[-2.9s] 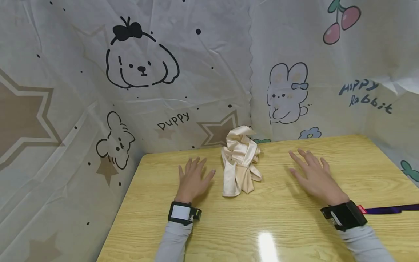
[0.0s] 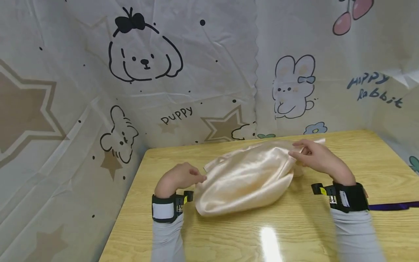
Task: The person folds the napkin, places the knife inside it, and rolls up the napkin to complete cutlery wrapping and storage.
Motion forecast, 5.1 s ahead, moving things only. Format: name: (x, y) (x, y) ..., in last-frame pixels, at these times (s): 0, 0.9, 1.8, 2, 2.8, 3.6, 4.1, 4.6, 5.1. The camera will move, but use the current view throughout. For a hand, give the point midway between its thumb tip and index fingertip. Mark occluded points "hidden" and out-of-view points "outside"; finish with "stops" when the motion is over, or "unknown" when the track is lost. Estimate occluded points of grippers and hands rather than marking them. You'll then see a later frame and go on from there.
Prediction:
peach satin napkin: (250, 178) (250, 180) (250, 178) (251, 179) (257, 181) (262, 207) (265, 204) (265, 210) (265, 209)
left hand: (201, 173) (215, 173) (213, 178) (229, 203) (216, 201) (206, 255) (196, 242) (181, 257) (209, 200)
right hand: (285, 144) (286, 168) (295, 165) (302, 177) (328, 186) (318, 234) (319, 238) (326, 236) (296, 196)

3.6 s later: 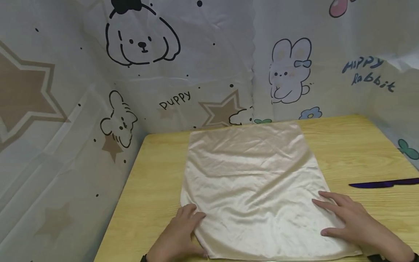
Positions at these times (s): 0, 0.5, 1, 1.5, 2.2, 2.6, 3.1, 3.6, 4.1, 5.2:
peach satin napkin: (257, 188) (259, 184) (259, 189) (259, 189) (257, 187) (258, 187) (257, 185) (256, 185) (258, 184) (284, 164)
left hand: (204, 231) (194, 220) (181, 232) (206, 182) (199, 176) (176, 154) (164, 153) stops
right hand: (308, 212) (309, 216) (315, 213) (289, 178) (284, 176) (228, 218) (182, 261) (185, 257) (186, 220) (280, 122)

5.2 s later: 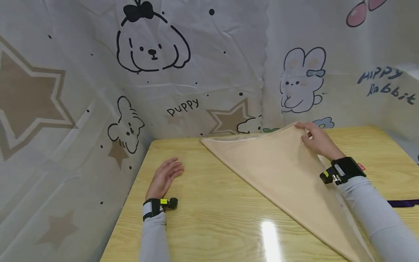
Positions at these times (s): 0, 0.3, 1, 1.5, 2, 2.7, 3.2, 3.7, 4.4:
peach satin napkin: (295, 175) (294, 173) (297, 176) (296, 177) (296, 178) (294, 176) (294, 176) (285, 174) (259, 187)
left hand: (172, 160) (172, 160) (173, 160) (173, 159) (185, 156) (203, 136) (205, 141) (197, 147) (159, 190)
right hand: (290, 131) (300, 132) (304, 141) (311, 156) (319, 167) (345, 235) (348, 228) (353, 219) (350, 203)

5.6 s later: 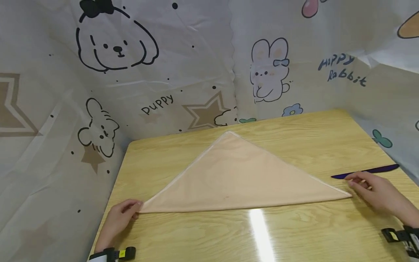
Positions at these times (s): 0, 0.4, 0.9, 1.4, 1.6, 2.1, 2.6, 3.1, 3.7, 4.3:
peach satin napkin: (238, 180) (236, 179) (236, 179) (236, 179) (236, 179) (236, 179) (236, 179) (236, 178) (238, 178) (247, 175)
purple knife: (367, 172) (367, 172) (348, 170) (282, 171) (257, 186) (235, 199) stops
left hand: (141, 199) (137, 198) (136, 198) (136, 198) (135, 198) (135, 199) (137, 199) (140, 201) (149, 193) (224, 192)
right hand: (339, 179) (371, 167) (353, 170) (290, 169) (264, 180) (241, 196) (248, 190) (325, 187) (328, 189) (326, 191)

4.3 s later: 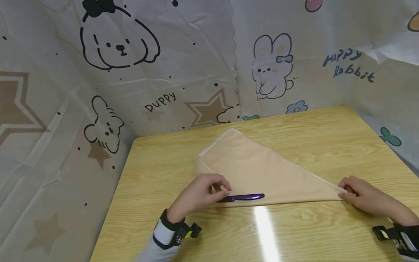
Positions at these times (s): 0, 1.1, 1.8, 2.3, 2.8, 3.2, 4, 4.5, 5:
peach satin napkin: (249, 173) (251, 174) (245, 174) (231, 171) (229, 171) (229, 170) (230, 171) (232, 166) (233, 165)
left hand: (223, 189) (236, 185) (174, 169) (172, 169) (173, 169) (186, 178) (204, 203) (207, 188) (206, 185)
right hand: (329, 190) (329, 190) (296, 176) (224, 183) (194, 200) (222, 199) (250, 198) (248, 189) (241, 192)

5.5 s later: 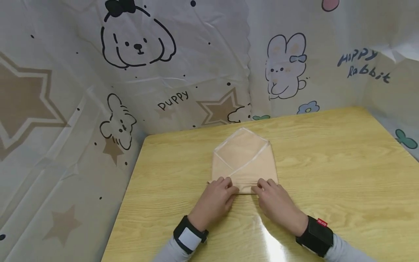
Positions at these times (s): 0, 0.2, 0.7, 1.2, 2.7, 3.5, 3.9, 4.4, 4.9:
left hand: (230, 190) (229, 189) (229, 191) (232, 187) (230, 184) (229, 177) (228, 176) (226, 180) (224, 181)
right hand: (251, 192) (251, 190) (251, 187) (253, 185) (255, 180) (253, 177) stops

